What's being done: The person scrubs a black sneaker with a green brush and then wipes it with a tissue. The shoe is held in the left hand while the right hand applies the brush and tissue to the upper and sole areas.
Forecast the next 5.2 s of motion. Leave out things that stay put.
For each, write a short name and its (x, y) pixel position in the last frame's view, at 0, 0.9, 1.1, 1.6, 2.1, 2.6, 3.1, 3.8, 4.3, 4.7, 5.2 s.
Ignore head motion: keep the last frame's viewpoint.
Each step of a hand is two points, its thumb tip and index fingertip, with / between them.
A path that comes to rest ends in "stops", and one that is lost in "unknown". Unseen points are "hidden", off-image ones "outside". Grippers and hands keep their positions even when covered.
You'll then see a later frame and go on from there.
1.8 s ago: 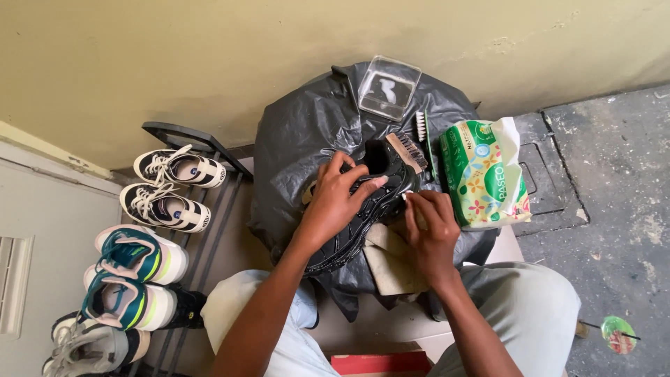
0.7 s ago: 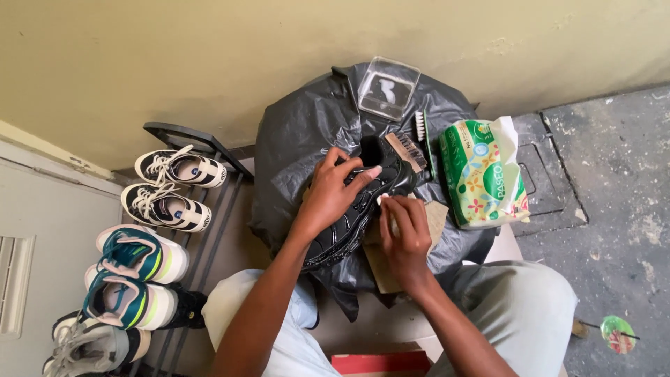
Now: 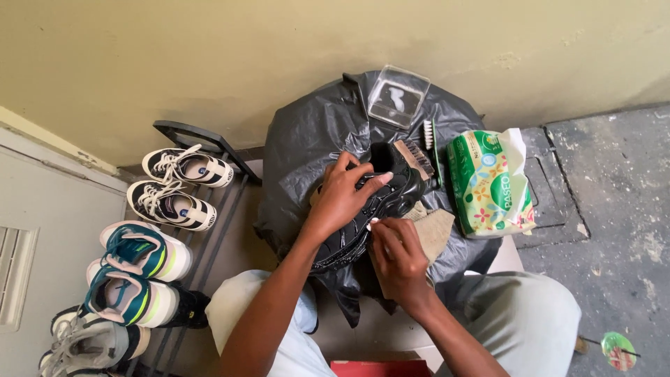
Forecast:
black sneaker: (361, 213) (359, 213) (359, 212) (357, 212) (356, 212) (355, 210) (351, 211) (349, 213) (350, 215) (351, 212) (344, 214)
crumpled white tissue: (375, 224) (421, 180) (411, 151) (404, 157) (396, 194) (381, 194) (368, 197) (363, 202) (374, 201) (329, 247) (404, 214)
left hand: (388, 179)/(372, 184) (377, 180)/(366, 194) (377, 177)/(367, 193) (381, 176)/(369, 193) (378, 176)/(367, 190) (371, 172)/(362, 190) (366, 171)/(366, 191) (368, 180)/(372, 182) stops
right hand: (372, 229)/(369, 225) (411, 170)/(410, 167) (404, 147)/(399, 144) (413, 164)/(403, 153) (399, 194)/(386, 184) (390, 204)/(381, 194) (377, 209)/(366, 198) (374, 214)/(362, 205) (389, 212)/(371, 205) (343, 260)/(327, 252) (393, 230)/(388, 198)

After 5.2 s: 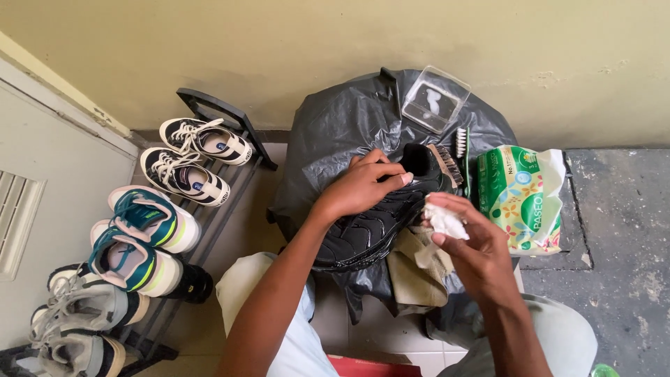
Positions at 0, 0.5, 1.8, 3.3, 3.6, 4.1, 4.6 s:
crumpled white tissue: (444, 222) (432, 218) (380, 261) (389, 257) (374, 251) (346, 266) (333, 262)
left hand: (404, 180)/(404, 185) (401, 172)/(402, 179) (397, 160)/(398, 160) stops
right hand: (429, 237)/(429, 204) (429, 215)/(437, 199) (378, 263)/(375, 246) (393, 245)/(392, 239) (375, 248)/(374, 239) (352, 275)/(349, 261) (336, 275)/(335, 263)

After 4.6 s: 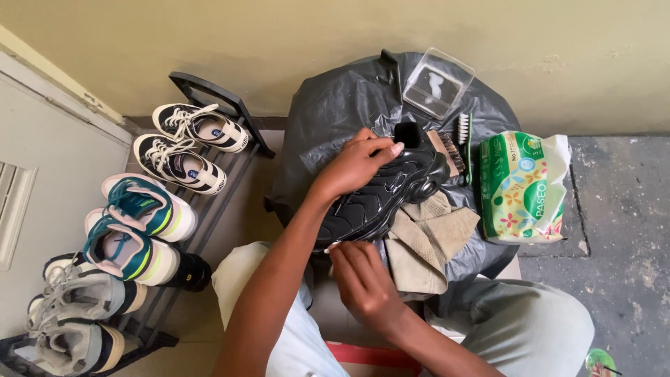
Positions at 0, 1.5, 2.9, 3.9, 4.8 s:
crumpled white tissue: (332, 250) (414, 224) (389, 231) (362, 245) (357, 253)
right hand: (335, 264)/(334, 251) (402, 223)/(406, 215) (386, 239)/(385, 229) (363, 257)/(363, 244) (366, 263)/(359, 247)

